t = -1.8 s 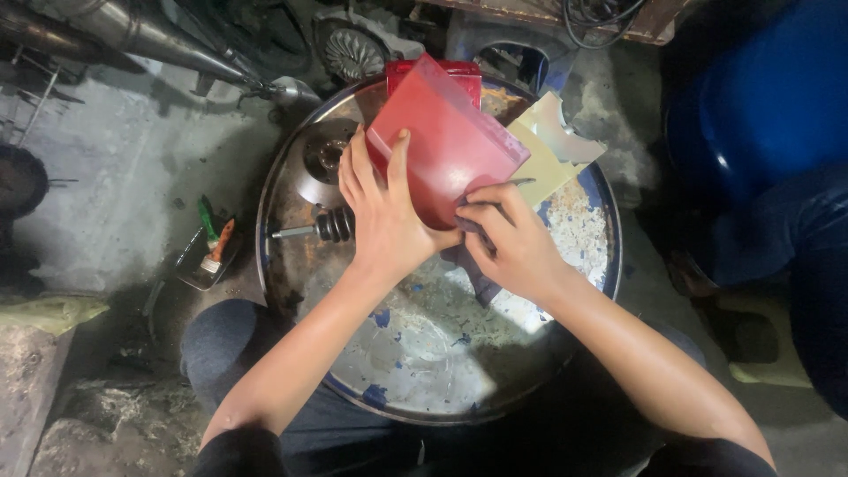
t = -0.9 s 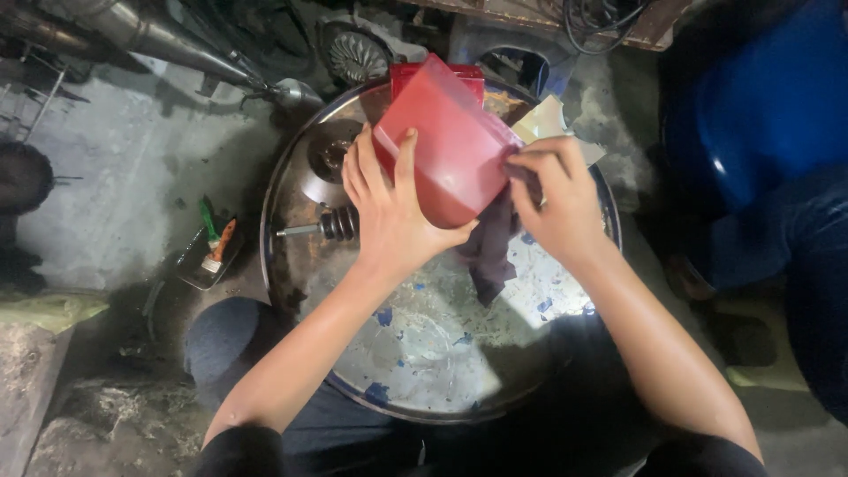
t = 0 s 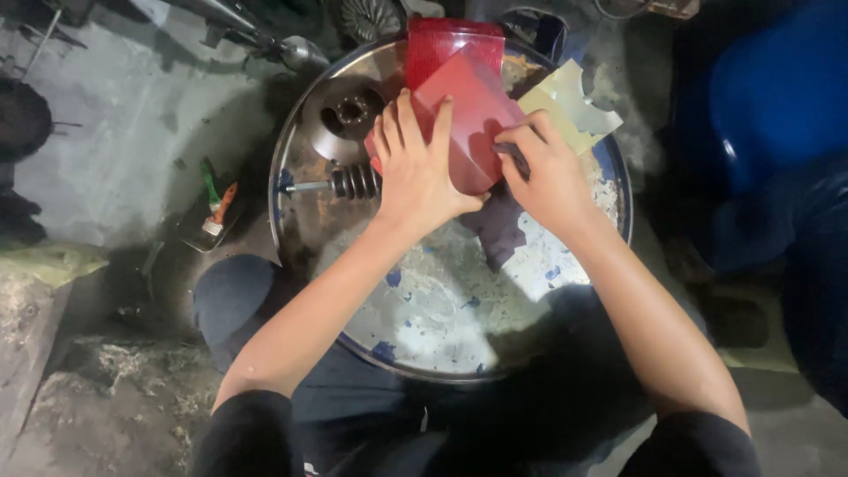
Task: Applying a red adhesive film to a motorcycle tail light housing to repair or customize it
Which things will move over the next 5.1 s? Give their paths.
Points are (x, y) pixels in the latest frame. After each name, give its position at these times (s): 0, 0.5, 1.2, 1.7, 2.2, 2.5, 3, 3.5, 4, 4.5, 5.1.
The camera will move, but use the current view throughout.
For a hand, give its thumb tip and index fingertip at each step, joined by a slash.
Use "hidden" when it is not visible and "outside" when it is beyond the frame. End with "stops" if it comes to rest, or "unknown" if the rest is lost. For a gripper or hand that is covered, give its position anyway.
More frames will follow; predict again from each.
red tail light housing: (460, 122) (459, 132) (438, 130) (426, 134) (427, 136) (426, 140) (435, 148) (445, 154) (439, 154) (436, 154) (432, 151)
dark purple cloth: (496, 223) (508, 212) (510, 209) (513, 198) (478, 226) (479, 227) (478, 219) (447, 223) (460, 237) (482, 229) (490, 224)
left hand: (474, 200)/(447, 99) (452, 214)/(437, 111) (335, 111)/(363, 102) (332, 102)/(361, 118) (329, 124)/(356, 124) (340, 126)/(363, 119) (348, 133)/(371, 128) (366, 151)/(388, 149) (380, 158)/(394, 162) (369, 156)/(386, 155) (356, 155)/(381, 151)
right hand: (502, 154)/(499, 141) (527, 145)/(521, 119) (530, 152)/(517, 150) (540, 158)/(554, 121) (478, 188)/(470, 177) (483, 188)/(480, 169) (478, 201)/(472, 186) (454, 220)/(448, 205) (453, 203)/(447, 187) (473, 182)/(468, 164) (487, 174)/(487, 158)

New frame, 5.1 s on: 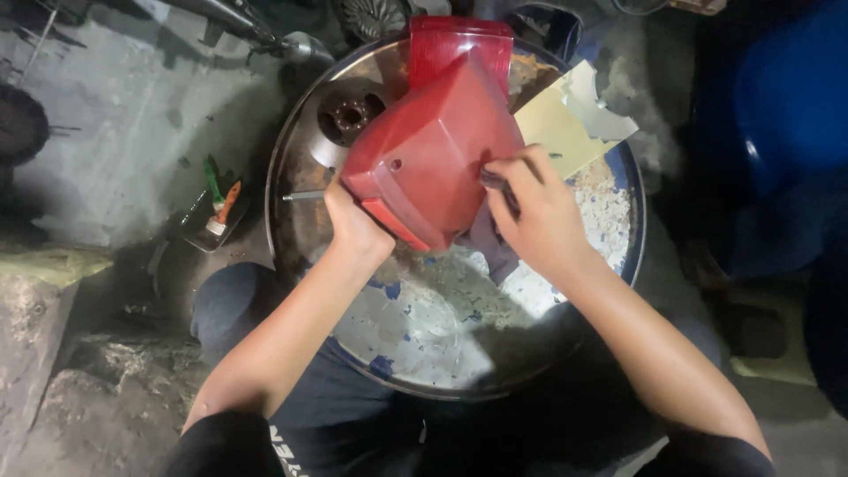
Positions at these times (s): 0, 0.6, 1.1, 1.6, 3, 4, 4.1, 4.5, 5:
red tail light housing: (432, 155) (437, 169) (440, 180) (439, 182) (434, 175) (438, 172) (445, 174) (466, 171) (488, 161)
left hand: (352, 161)/(378, 156) (360, 163)/(377, 161) (370, 155)/(375, 154) (358, 138)/(383, 147) (340, 154)/(367, 207) (335, 159)/(359, 215) (346, 157)/(371, 213) (378, 155)/(398, 213) (454, 149)/(435, 191)
right hand: (490, 185)/(489, 168) (513, 163)/(515, 151) (499, 184)/(504, 171) (483, 199)/(480, 182) (497, 172)/(506, 162) (503, 158)/(512, 146) (509, 167)/(518, 155) (510, 172)/(517, 158) (523, 146)/(536, 138)

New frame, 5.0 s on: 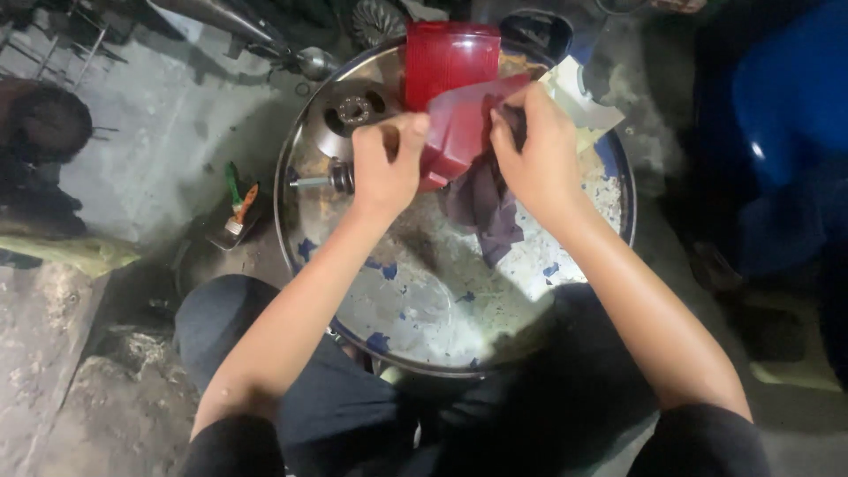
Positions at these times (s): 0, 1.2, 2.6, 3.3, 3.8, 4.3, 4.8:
red tail light housing: (461, 130) (444, 88) (446, 86) (447, 94) (425, 90) (425, 97) (431, 115)
dark purple cloth: (484, 205) (463, 175) (471, 173) (469, 180) (476, 172) (474, 190) (467, 201)
left hand: (429, 118)/(415, 161) (395, 93)/(387, 143) (395, 97)/(390, 144) (403, 100)/(389, 145) (411, 110)/(389, 151) (428, 120)/(407, 156) (411, 122)/(415, 147)
right hand: (494, 116)/(505, 109) (462, 132)/(458, 110) (486, 112)/(480, 94) (480, 121)/(478, 100) (494, 97)/(498, 73) (475, 124)/(476, 107) (449, 163)/(450, 146)

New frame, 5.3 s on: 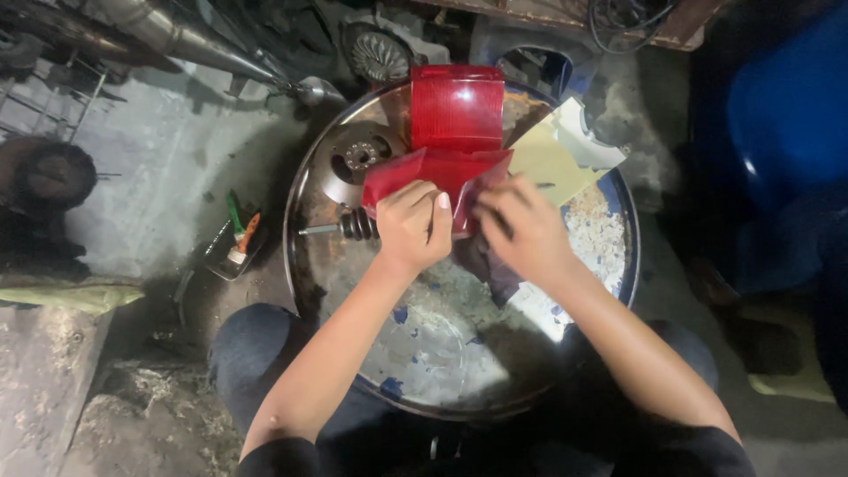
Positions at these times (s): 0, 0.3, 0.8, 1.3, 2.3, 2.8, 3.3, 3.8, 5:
red tail light housing: (441, 182) (438, 176) (432, 178) (421, 178) (458, 200) (462, 212) (465, 205) (464, 216) (439, 196)
dark purple cloth: (488, 266) (481, 271) (480, 263) (486, 260) (491, 254) (489, 275) (496, 281) (505, 291) (492, 276)
left hand: (438, 198)/(439, 219) (442, 190)/(435, 222) (441, 185)/(424, 222) (469, 213)/(440, 231) (410, 201)/(406, 214) (424, 227)/(414, 251) (447, 240)/(438, 268) (459, 263)/(446, 290) (370, 185)/(387, 193)
right hand: (480, 207)/(478, 198) (464, 233)/(463, 223) (473, 213)/(477, 200) (478, 200)/(482, 189) (507, 188)/(511, 177) (510, 210)/(510, 200) (520, 210)/(519, 199) (524, 210)/(526, 206) (510, 196)/(513, 195)

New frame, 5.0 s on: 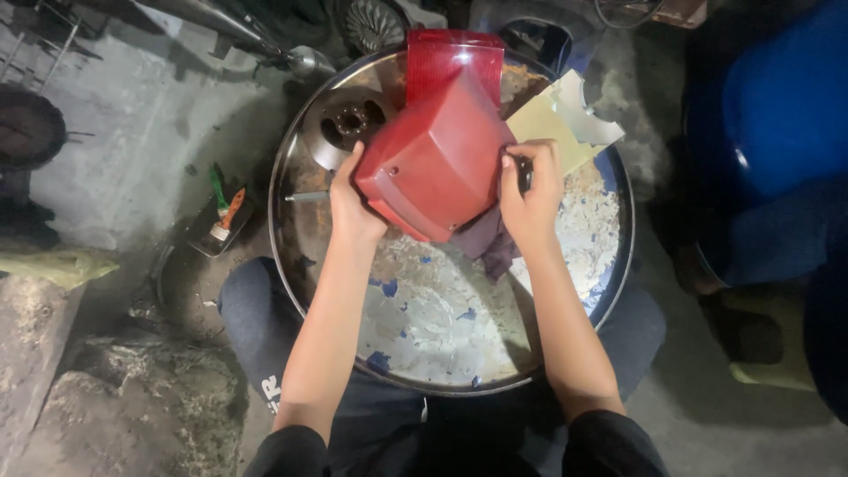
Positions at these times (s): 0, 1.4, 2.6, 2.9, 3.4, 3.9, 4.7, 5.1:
red tail light housing: (435, 156) (442, 173) stops
right hand: (510, 154)/(512, 153) (506, 155)/(505, 154) (497, 181)/(492, 151) (476, 191)/(472, 173) (501, 168)/(504, 150) (481, 183)/(482, 169) (491, 175)/(491, 162) (497, 168)/(499, 155)

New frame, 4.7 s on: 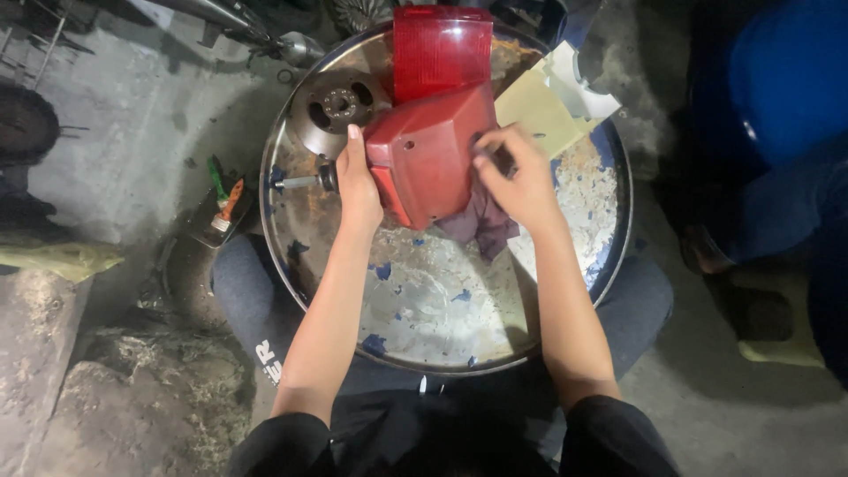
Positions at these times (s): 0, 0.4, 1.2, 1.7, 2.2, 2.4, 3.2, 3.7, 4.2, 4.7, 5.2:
right hand: (480, 157)/(479, 143) (486, 150)/(488, 136) (464, 164)/(466, 155) (487, 143)/(493, 134) (474, 159)/(477, 150) (483, 152)/(484, 144) (481, 158)/(484, 149) (482, 154)/(481, 147) (488, 145)/(490, 138) (482, 151)/(485, 142) (497, 139)/(498, 133)

